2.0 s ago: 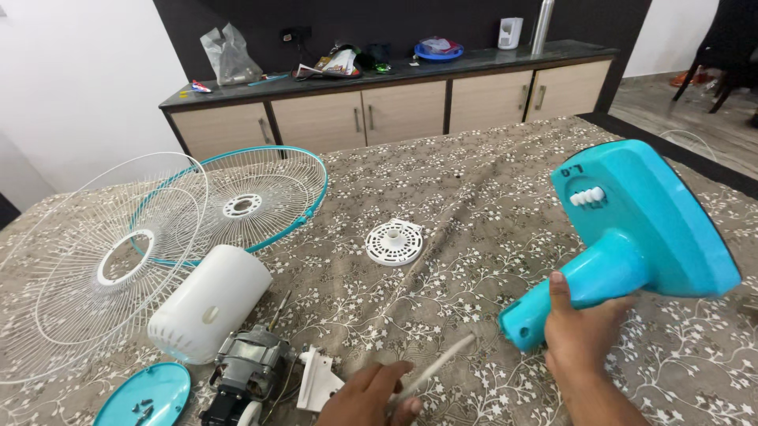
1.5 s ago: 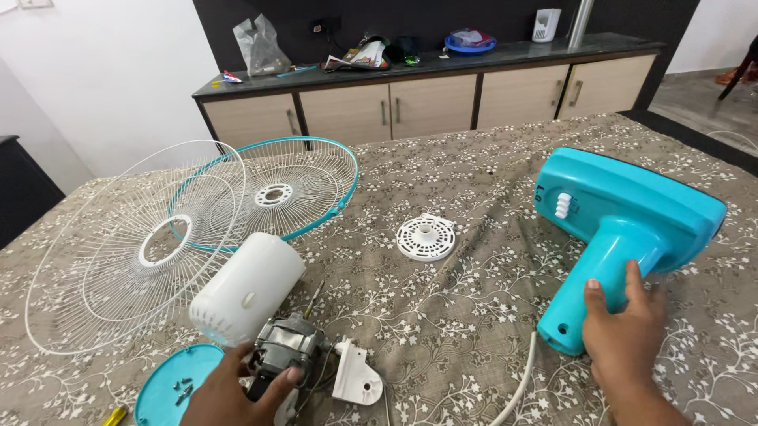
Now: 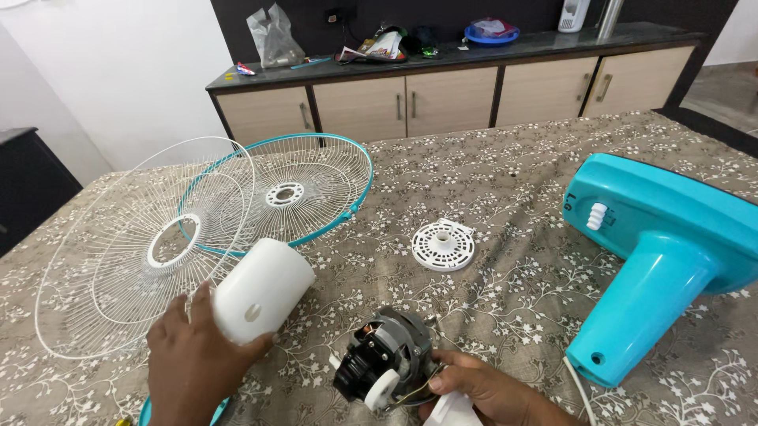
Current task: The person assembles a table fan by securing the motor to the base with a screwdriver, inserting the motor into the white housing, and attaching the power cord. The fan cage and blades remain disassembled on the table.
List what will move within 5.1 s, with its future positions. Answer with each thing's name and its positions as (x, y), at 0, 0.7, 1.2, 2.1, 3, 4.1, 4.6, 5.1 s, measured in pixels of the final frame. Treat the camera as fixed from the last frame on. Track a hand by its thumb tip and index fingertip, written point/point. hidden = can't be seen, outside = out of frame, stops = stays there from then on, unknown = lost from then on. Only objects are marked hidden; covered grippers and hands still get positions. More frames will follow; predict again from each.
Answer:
fan motor with white bracket: (388, 353) (451, 305) (446, 323) (444, 330) (449, 372) (453, 358) (442, 331) (457, 379)
white motor housing: (261, 291) (270, 349) (370, 360) (367, 356) (371, 370) (358, 371) (353, 361) (352, 370)
left hand: (273, 337)/(202, 283) (272, 413)/(208, 330) (367, 413)/(329, 360) (344, 380)/(298, 337) (341, 389)/(303, 322) (320, 376)/(296, 330) (296, 360)/(294, 333) (286, 357)/(283, 326)
right hand: (437, 380)/(417, 363) (466, 353)/(459, 325) (453, 378)/(445, 319) (496, 299)/(454, 310) (468, 331)/(451, 333) (509, 312)/(490, 328) (483, 273)/(464, 279) (494, 354)/(497, 354)

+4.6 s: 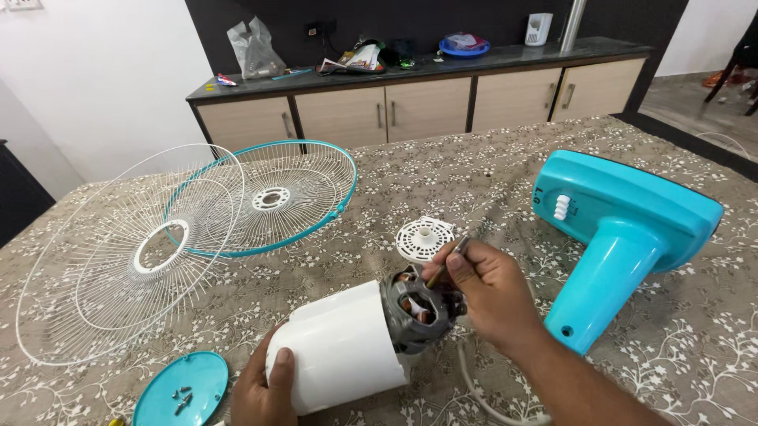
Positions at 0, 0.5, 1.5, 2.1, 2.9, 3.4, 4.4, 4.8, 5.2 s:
fan motor with white bracket: (417, 308) (429, 345) (444, 397) (453, 396) (437, 379) (448, 342) (442, 354) (454, 319) (441, 321)
white motor housing: (338, 347) (336, 356) (338, 368) (337, 358) (334, 359) (332, 350) (318, 347) (338, 344) (351, 344)
left hand: (283, 349)/(280, 326) (273, 346)/(269, 320) (295, 361)/(284, 325) (314, 371)/(288, 319) (297, 363)/(281, 321) (303, 386)/(261, 315) (288, 372)/(250, 316) (306, 387)/(261, 310) (314, 394)/(291, 320)
right hand: (453, 258)/(438, 265) (463, 326)/(467, 327) (470, 424)/(460, 372) (457, 417)/(456, 369) (464, 410)/(446, 396) (472, 391)/(451, 301) (468, 365)/(452, 312) (479, 284)/(443, 303) (468, 291)/(434, 324)

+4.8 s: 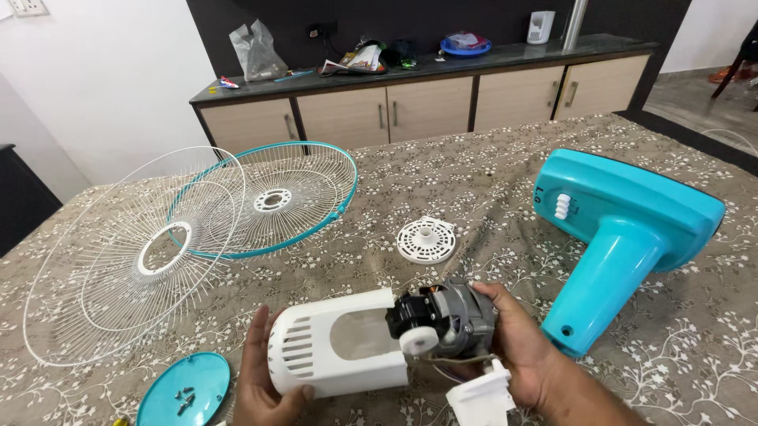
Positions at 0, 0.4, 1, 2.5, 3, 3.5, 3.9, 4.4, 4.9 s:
fan motor with white bracket: (454, 319) (441, 321) (446, 343) (441, 383) (437, 381) (427, 380) (424, 374) (423, 368) (425, 381)
white motor housing: (338, 344) (351, 344) (375, 356) (391, 361) (388, 358) (378, 358) (375, 350) (375, 343) (386, 344)
left hand: (306, 387)/(261, 311) (314, 394)/(291, 321) (353, 406)/(323, 329) (385, 420)/(332, 331) (378, 418)/(332, 325) (377, 413)/(311, 320) (374, 407)/(306, 321) (366, 420)/(294, 319) outside/(210, 399)
right hand: (478, 284)/(442, 304) (467, 291)/(433, 324) (442, 304)/(409, 342) (418, 407)/outside (408, 415)/outside (444, 380)/(459, 320) (414, 418)/(409, 322) (411, 406)/(415, 304) (440, 359)/(427, 315)

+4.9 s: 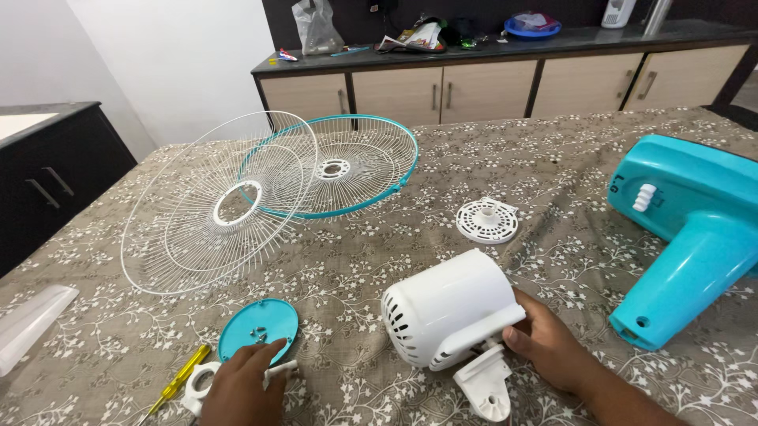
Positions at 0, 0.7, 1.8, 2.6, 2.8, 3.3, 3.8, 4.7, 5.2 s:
fan motor with white bracket: (488, 349) (495, 349) (536, 325) (536, 339) (543, 347) (509, 349) (509, 378) (506, 323) (525, 306)
white motor housing: (450, 310) (450, 311) (479, 296) (482, 303) (483, 313) (460, 317) (463, 330) (410, 325) (397, 306)
small white oscillation knob: (281, 369) (294, 354) (428, 336) (396, 339) (419, 352) (388, 347) hidden hidden hidden
left hand: (283, 378)/(282, 338) (298, 362)/(294, 339) (408, 339)/(429, 334) (407, 338)/(397, 318) (456, 350)/(422, 331) (443, 346)/(388, 307) (446, 388)/(385, 297) (385, 339)/(363, 304) (361, 325)/(350, 295)
right hand: (510, 328)/(490, 289) (509, 303)/(492, 315) (539, 276)/(521, 280) (541, 277)/(523, 286) (539, 279)/(510, 288) (530, 299)/(524, 320) (518, 303)/(532, 311) (528, 294)/(536, 311) (548, 298)/(534, 301)

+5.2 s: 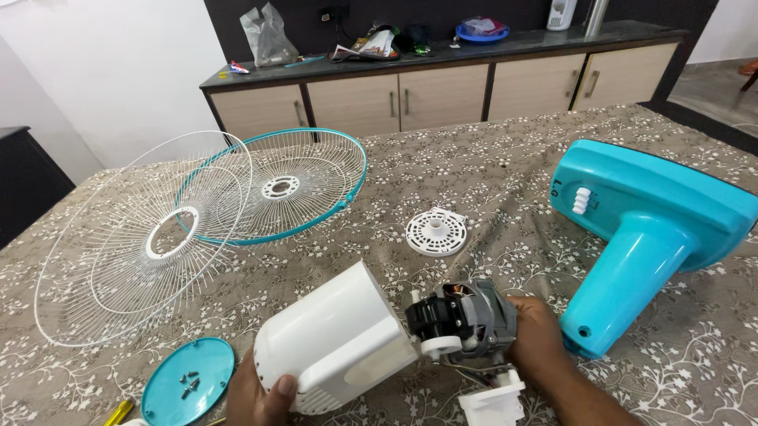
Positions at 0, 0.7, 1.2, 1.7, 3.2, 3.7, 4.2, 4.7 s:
fan motor with white bracket: (470, 322) (472, 341) (478, 339) (485, 336) hidden hidden hidden hidden
white motor housing: (334, 340) (381, 370) (423, 370) (414, 365) (409, 365) (428, 363) (449, 384) (438, 378)
left hand: (288, 370)/(286, 331) (343, 408)/(319, 329) (359, 374)/(343, 336) (368, 398)/(356, 343) (381, 401)/(350, 329) (353, 381)/(332, 335) (363, 393)/(342, 402) (363, 400)/(359, 369)
right hand: (492, 312)/(478, 317) (477, 302)/(490, 332) (467, 312)/(488, 339) (473, 301)/(478, 334) (451, 353)/(451, 321) (477, 366)/(460, 311) (459, 381)/(438, 328) (461, 398)/(439, 345)

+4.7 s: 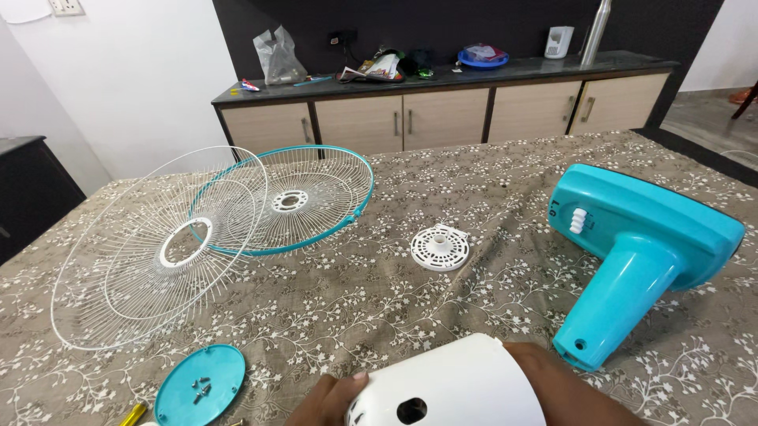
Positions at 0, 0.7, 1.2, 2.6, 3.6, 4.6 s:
fan motor with white bracket: hidden hidden hidden (424, 374) (477, 377) hidden
white motor housing: (448, 388) (432, 383) (424, 384) (277, 375) (377, 381) (422, 386)
left hand: (373, 410)/(369, 379) (352, 396)/(343, 361) (351, 379)/(339, 358) (304, 386)/(294, 334) (304, 395)/(305, 337) (355, 405)/(350, 334)
right hand: (472, 407)/(450, 355) (453, 361)/(439, 312) (450, 357)/(437, 309) (474, 391)/(442, 349) (461, 398)/(451, 357) (512, 393)/(481, 352)

